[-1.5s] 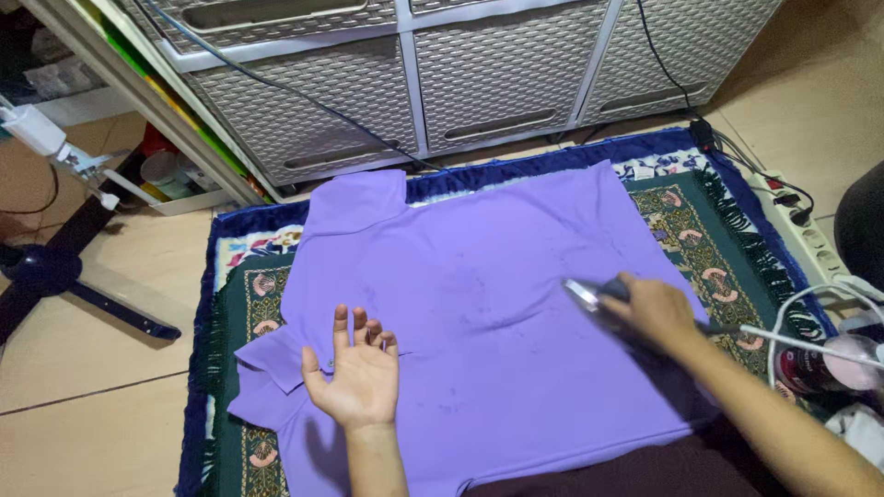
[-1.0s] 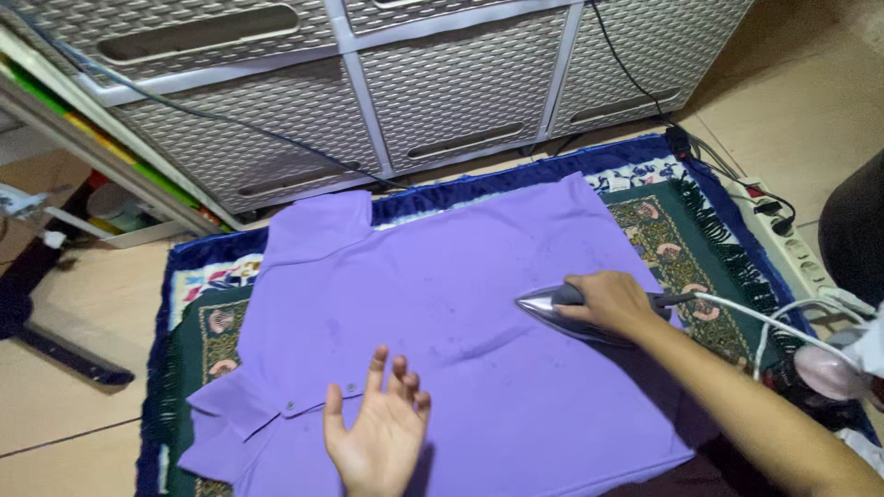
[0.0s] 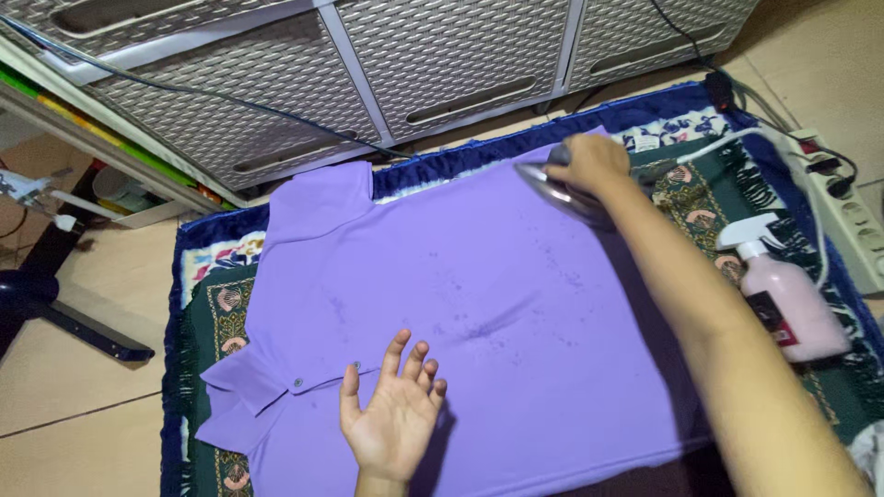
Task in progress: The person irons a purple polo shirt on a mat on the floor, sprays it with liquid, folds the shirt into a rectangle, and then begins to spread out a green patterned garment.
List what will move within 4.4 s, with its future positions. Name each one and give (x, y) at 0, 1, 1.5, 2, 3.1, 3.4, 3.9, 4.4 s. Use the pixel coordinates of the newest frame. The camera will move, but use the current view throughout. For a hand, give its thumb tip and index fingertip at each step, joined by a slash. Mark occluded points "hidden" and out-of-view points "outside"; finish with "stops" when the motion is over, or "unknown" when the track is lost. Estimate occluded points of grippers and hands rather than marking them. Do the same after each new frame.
grey clothes iron: (573, 193) (613, 330) (612, 312) (629, 322) (711, 427) (734, 427) outside outside
left hand: (349, 365)/(405, 333) (341, 387)/(395, 356) (326, 385)/(376, 353) (322, 386)/(370, 355) (311, 399)/(356, 366) (304, 395)/(350, 364) stops
right hand: (546, 174)/(568, 159) (652, 324)/(667, 323) (718, 404)/(741, 390) (582, 325)/(609, 306) (659, 438)/(674, 408) (693, 407)/(719, 382) outside outside

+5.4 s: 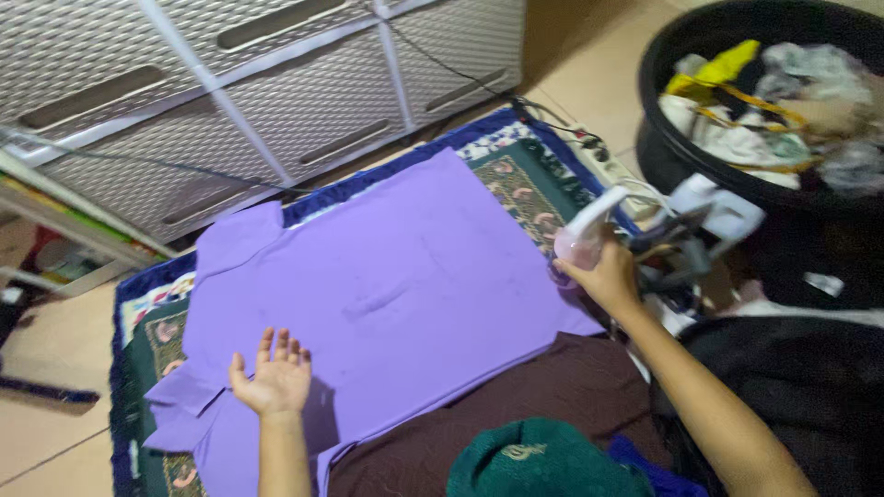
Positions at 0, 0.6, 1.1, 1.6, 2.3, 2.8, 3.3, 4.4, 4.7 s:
purple polo shirt: (373, 304) (373, 304) (373, 304) (373, 304) (373, 315) (370, 294) (368, 275) (373, 275) (376, 270)
pink spray bottle: (580, 246) (760, 273) (738, 276) hidden hidden hidden hidden hidden hidden
left hand: (237, 354)/(273, 331) (229, 362)/(263, 340) (227, 359)/(261, 336) outside/(265, 481) outside outside/(155, 496) (171, 350)/(157, 349) (209, 443)/(221, 445) (194, 452)/(180, 468)
right hand: (561, 263)/(595, 222) (743, 265)/(805, 256) (707, 277)/(780, 267) (577, 361)/(558, 327) (529, 363)/(516, 332) (567, 274)/(559, 259) (506, 207)/(518, 211) (533, 243)/(539, 245) (547, 226)/(556, 221)

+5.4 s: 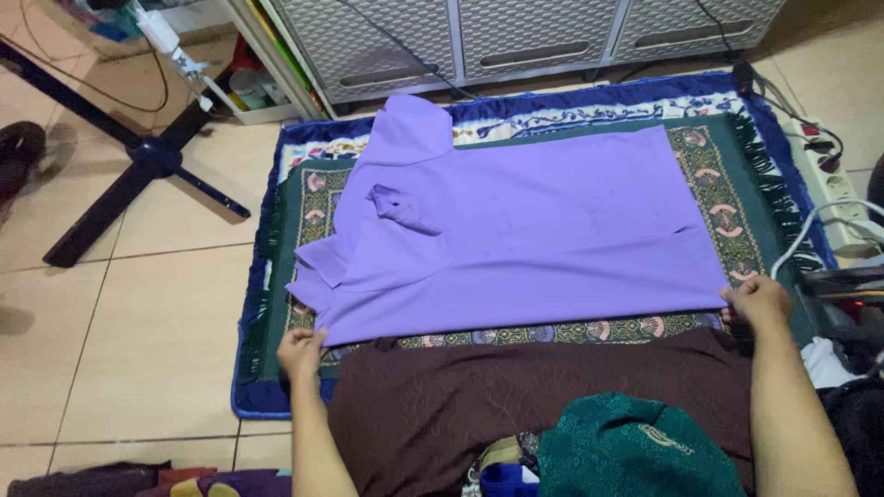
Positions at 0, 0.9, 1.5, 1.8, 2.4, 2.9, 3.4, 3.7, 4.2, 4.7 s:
purple polo shirt: (511, 237) (496, 237) (476, 232) (468, 242) (504, 241) (513, 249) (500, 240) (510, 233) stops
left hand: (324, 327)/(310, 330) (374, 330)/(346, 305) (369, 327)/(341, 303) (340, 329)/(335, 319) (326, 334)/(319, 331) (351, 326)/(342, 319) (348, 300)/(342, 300) (362, 289)/(351, 288) (442, 237)/(418, 237) (443, 235)/(430, 232)
right hand: (715, 285)/(734, 289) (401, 229)/(391, 205) (398, 206)/(371, 187) (404, 200)/(395, 193) (486, 317)/(481, 304) (475, 273)/(495, 265) (478, 245)/(497, 245) (531, 246)/(551, 242) (659, 247)/(669, 232) (674, 234)/(680, 224)

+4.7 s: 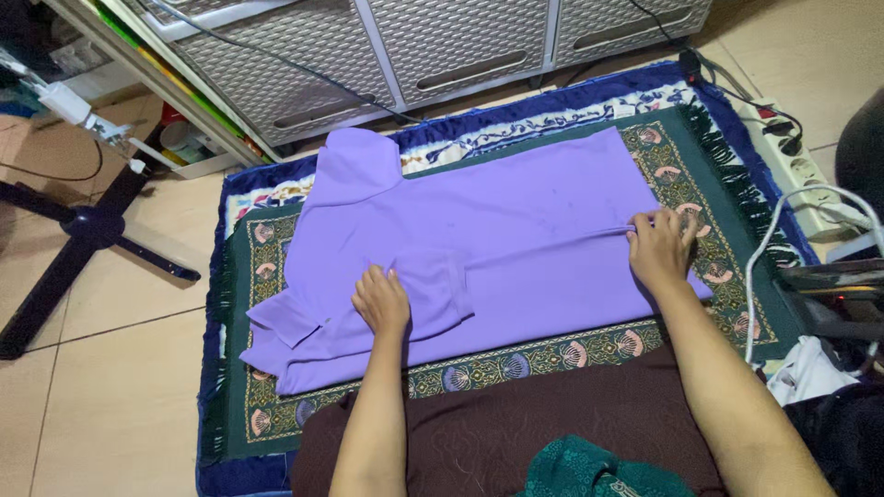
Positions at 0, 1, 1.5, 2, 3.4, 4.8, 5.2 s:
purple polo shirt: (470, 260) (473, 255) (476, 260) (461, 271) (458, 254) (470, 278) (473, 282)
left hand: (393, 270)/(379, 268) (274, 363)/(288, 366) (304, 356)/(313, 369) (282, 403)/(279, 420) (304, 209)/(294, 210) (304, 330)/(296, 326) (327, 303)/(310, 296)
right hand: (628, 235)/(633, 224) (451, 303)/(476, 310) (477, 312)/(488, 310) (452, 324)/(465, 281) (557, 161)/(554, 136) (639, 246)/(646, 240) (576, 235)/(598, 208)

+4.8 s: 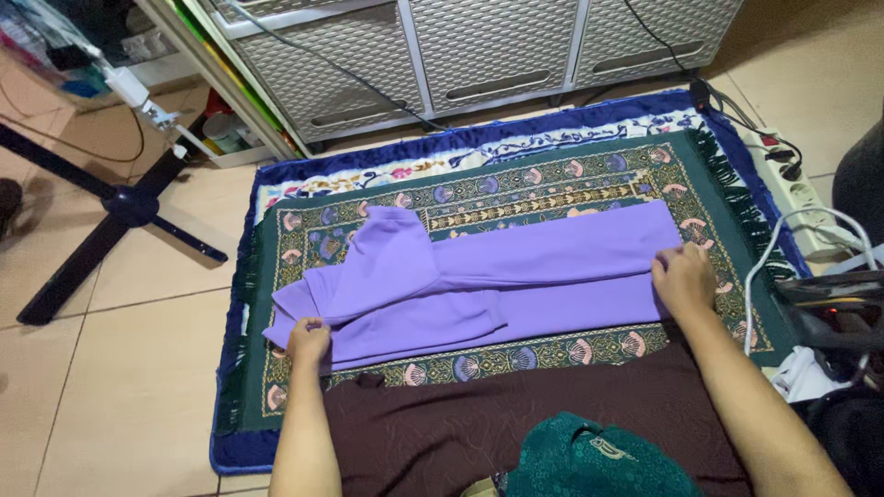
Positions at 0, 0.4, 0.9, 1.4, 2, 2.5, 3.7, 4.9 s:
purple polo shirt: (490, 283) (492, 287) (474, 298) (470, 299) (470, 292) (468, 292) (482, 290) (486, 288)
left hand: (327, 320)/(319, 316) (351, 295)/(335, 288) (366, 319)/(321, 279) (370, 324)/(315, 280) (335, 302)/(338, 282) (394, 318)/(352, 265) (353, 257)/(355, 284) (396, 294)/(350, 266)
right hand: (655, 265)/(661, 260) (594, 250)/(616, 227) (372, 225)/(339, 215) (374, 203)/(383, 213) (411, 419)/(385, 422) (423, 415)/(393, 413) (482, 259)/(489, 260) (499, 278)/(506, 254)

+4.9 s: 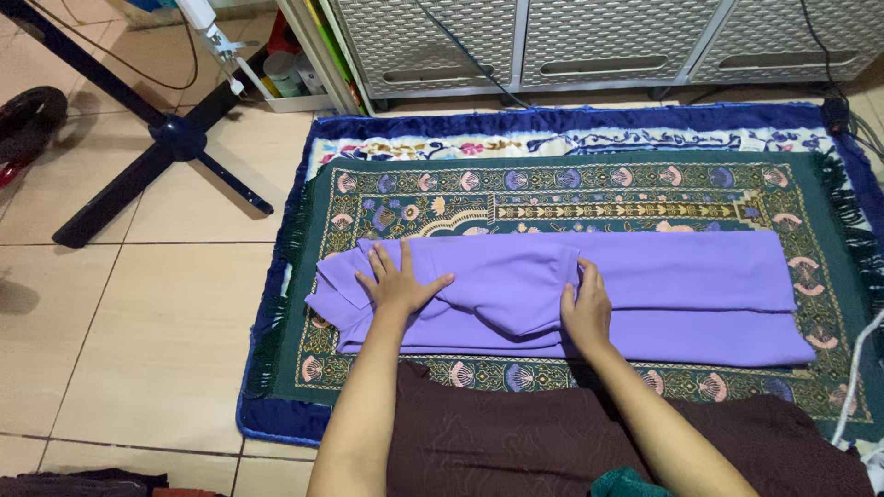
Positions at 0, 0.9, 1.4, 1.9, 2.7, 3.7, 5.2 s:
purple polo shirt: (552, 293) (555, 293) (549, 297) (544, 296) (537, 303) (534, 293) (541, 298)
grey clothes iron: hidden hidden outside outside outside (755, 280) (630, 279)
left hand: (450, 283)/(402, 244) (484, 323)/(453, 254) (537, 336)/(520, 262) (590, 309)/(593, 292) (615, 312)/(614, 264) (528, 271)/(514, 243) (410, 281)/(397, 256)
right hand: (569, 283)/(582, 258) (530, 356)/(518, 332) (612, 303)/(612, 281) (717, 301)/(706, 273) (697, 272)/(735, 243) (721, 265)/(743, 250) (604, 262)/(625, 251)

